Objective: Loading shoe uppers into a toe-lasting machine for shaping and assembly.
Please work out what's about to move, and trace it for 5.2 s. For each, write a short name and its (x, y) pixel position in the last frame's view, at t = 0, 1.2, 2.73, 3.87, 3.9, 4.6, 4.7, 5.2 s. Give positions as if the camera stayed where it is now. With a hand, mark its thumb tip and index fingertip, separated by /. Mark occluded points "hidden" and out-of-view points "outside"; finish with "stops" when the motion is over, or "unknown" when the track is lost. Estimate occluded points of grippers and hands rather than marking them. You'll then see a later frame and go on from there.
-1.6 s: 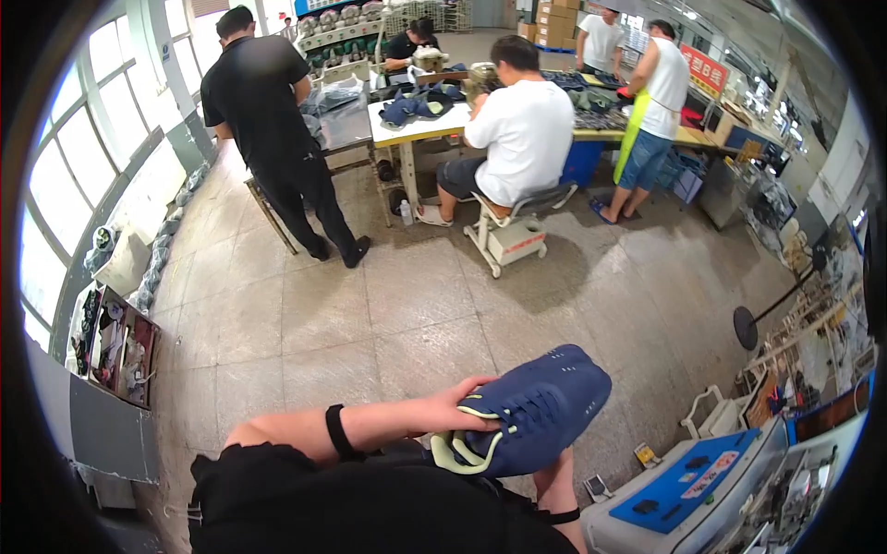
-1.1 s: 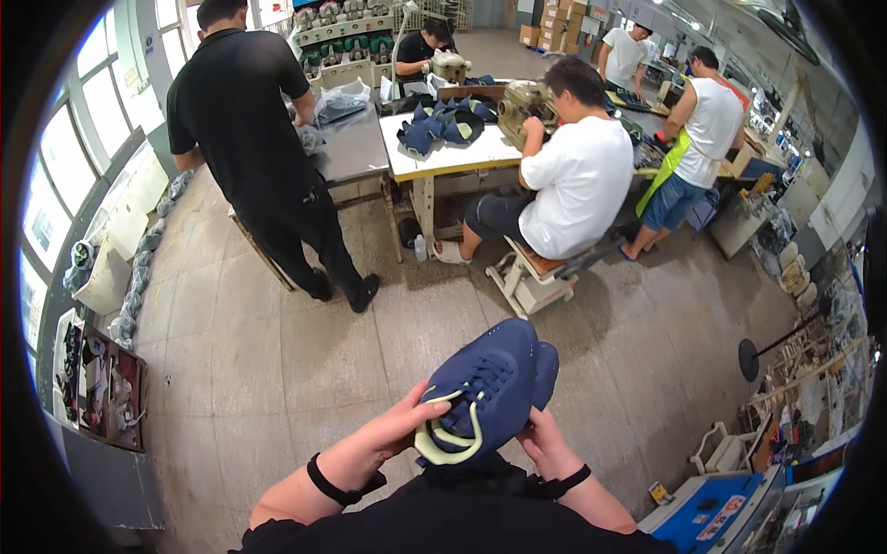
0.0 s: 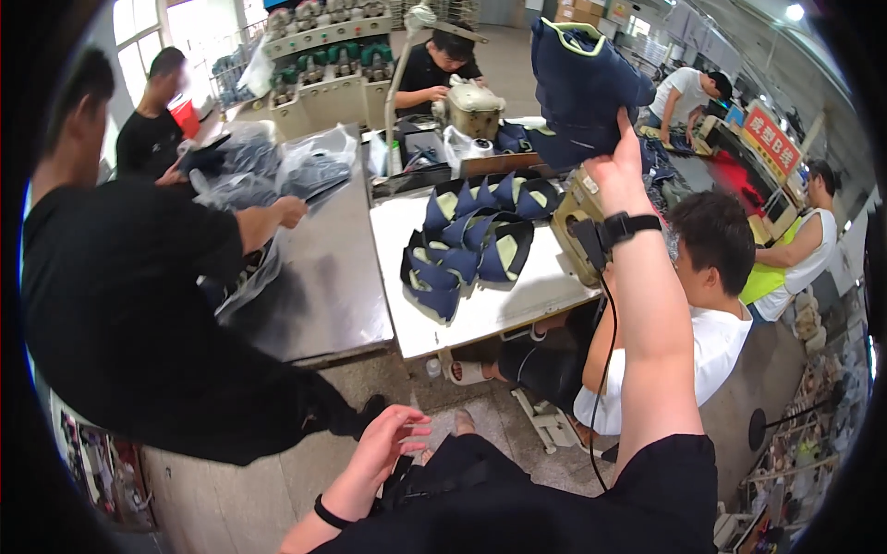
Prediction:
stack of navy shoe uppers: (585, 90) (531, 127) hidden hidden hidden hidden hidden hidden
left hand: (403, 413)/(418, 417) (403, 308)/(410, 320) outside unknown
right hand: (621, 104)/(601, 98) (561, 131)/(577, 133) unknown

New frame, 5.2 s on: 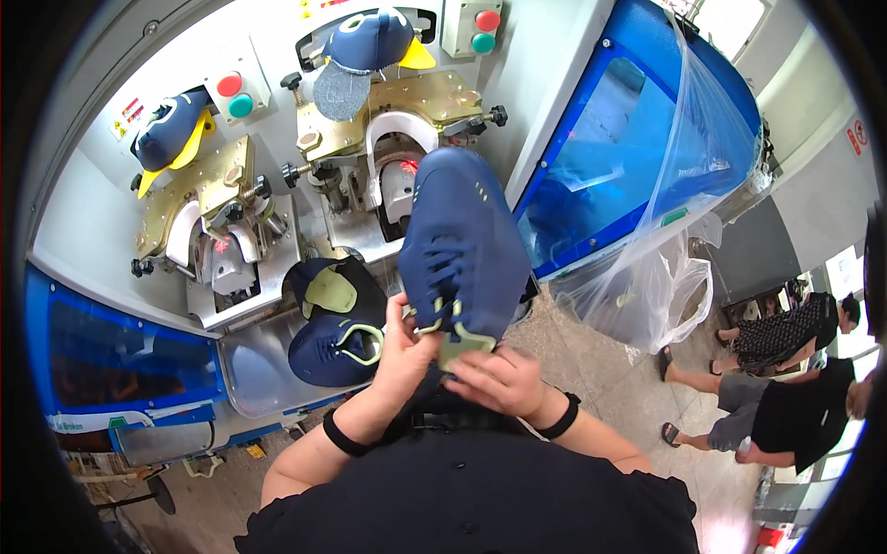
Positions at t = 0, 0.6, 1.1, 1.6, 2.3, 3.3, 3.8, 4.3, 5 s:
navy shoe upper with lime lining: (463, 252) (369, 334) (303, 377) (282, 426) (248, 378) (246, 397) stops
left hand: (442, 328)/(420, 296) (354, 345)/(329, 316) (287, 445)/(275, 408) (321, 476)/(286, 464) (277, 406)/(248, 412) (284, 458)/(266, 463) outside (350, 543)/outside (253, 485)/(188, 498)
right hand: (468, 375)/(463, 355) (413, 345)/(409, 323) (276, 299)/(279, 311) (231, 384)/(231, 402) (379, 339)/(376, 342) (277, 393)/(288, 396) (282, 499)/(291, 493) (328, 484)/(336, 480) (347, 434)/(358, 434)

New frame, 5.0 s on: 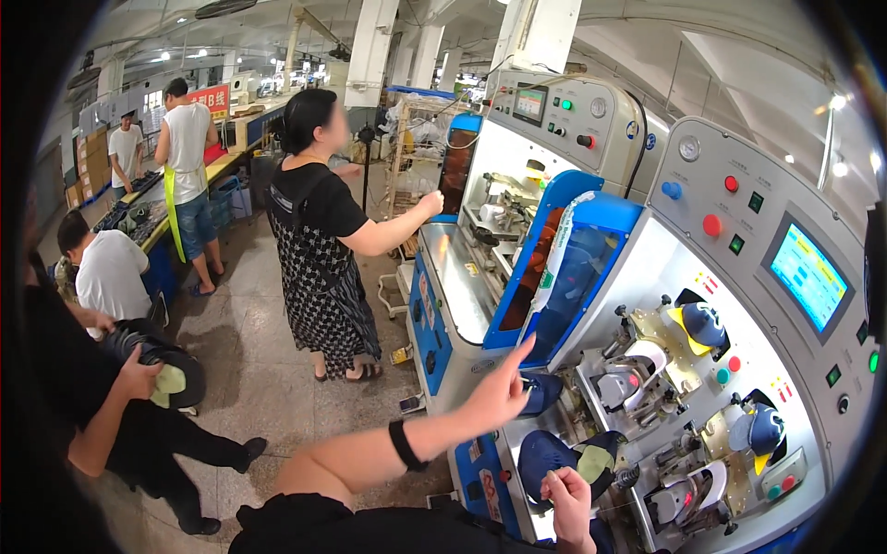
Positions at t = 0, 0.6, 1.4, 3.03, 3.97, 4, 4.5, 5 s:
left hand: (524, 396)/(530, 337) (497, 453)/(499, 403) (465, 488)/(479, 471) (452, 518)/(455, 510) (428, 507)/(421, 497) (426, 507)/(419, 497) (420, 513)/(414, 503) (422, 527)/(418, 513)
right hand: (551, 476)/(549, 483) (503, 482)/(501, 492) (461, 506)/(464, 501) (460, 515)/(461, 502) (426, 495)/(426, 490) (424, 496)/(423, 490) (416, 504)/(418, 498) (423, 520)/(420, 511)

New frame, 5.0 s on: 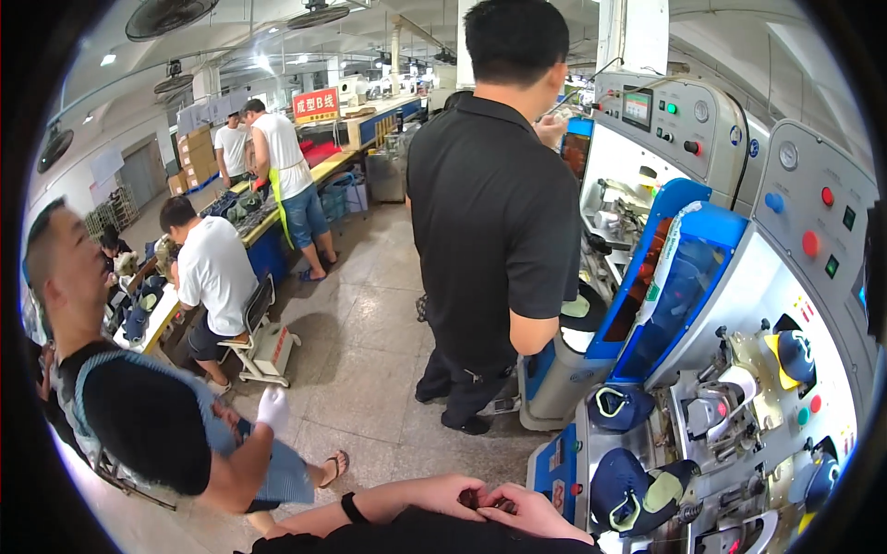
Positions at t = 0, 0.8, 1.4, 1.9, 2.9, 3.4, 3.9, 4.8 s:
left hand: (480, 521)/(482, 507) (497, 515)/(497, 496) (499, 525)/(503, 508) (489, 520)/(492, 504) (488, 516)/(494, 501) (499, 515)/(506, 498) (505, 521)/(509, 504) (503, 526)/(506, 507)
right hand: (483, 514)/(485, 505) (493, 508)/(500, 499) (501, 512)/(507, 504) (490, 511)/(494, 503) (491, 507)/(494, 501) (499, 508)/(505, 500) (506, 510)/(512, 506) (505, 514)/(510, 510)

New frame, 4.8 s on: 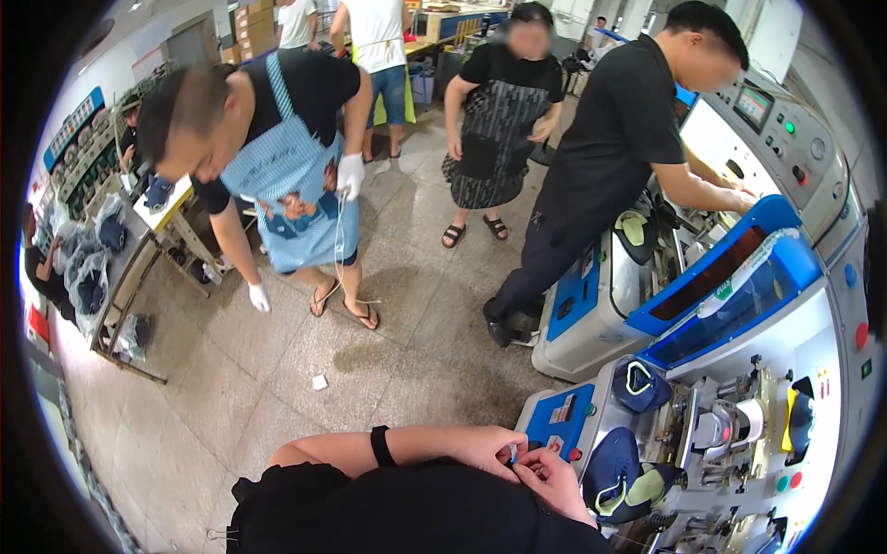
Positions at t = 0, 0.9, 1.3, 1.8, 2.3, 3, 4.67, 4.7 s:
left hand: (513, 483)/(518, 460) (529, 508)/(539, 488) (576, 456)/(572, 450) (574, 453)/(573, 449) (574, 508)/(609, 501) (608, 518)/(608, 517) outside/(637, 553) outside/(637, 553)
right hand: (517, 469)/(521, 464) (535, 497)/(544, 493) (561, 516)/(566, 516) (601, 524)/(605, 528) (624, 523)/(627, 529) outside outside outside

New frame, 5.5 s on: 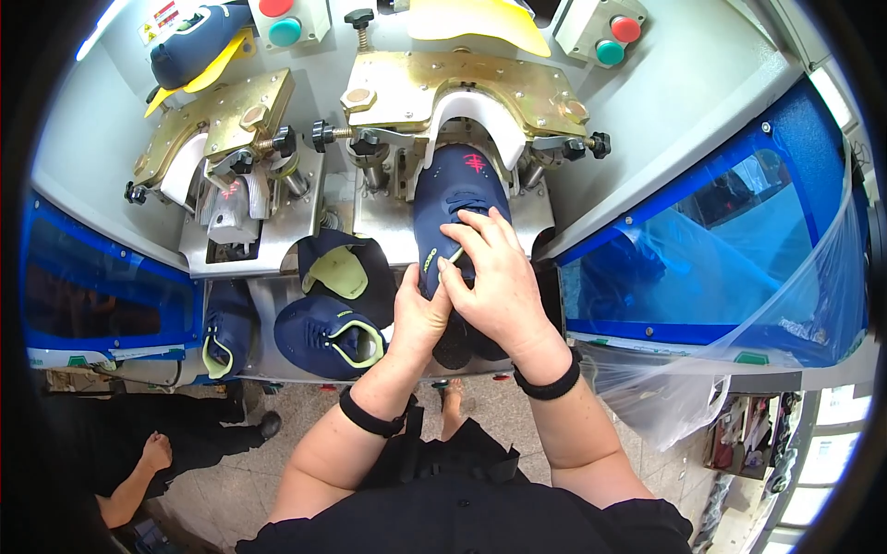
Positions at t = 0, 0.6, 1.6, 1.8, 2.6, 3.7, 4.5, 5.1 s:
navy shoe upper with lime lining: (460, 213) (459, 212) (455, 208) (456, 208) (459, 225) (446, 302) stops
navy shoe upper with lime lining: (481, 343) (481, 343) (481, 343) (481, 343) (481, 343) (466, 358) (520, 349) (535, 404)
left hand: (454, 270)/(443, 266) (454, 270)/(440, 266) (457, 270)/(440, 261) (456, 272)/(440, 269) (452, 280)/(442, 285) (367, 379)/(395, 335) (340, 394)/(352, 396) (507, 405)/(514, 396)

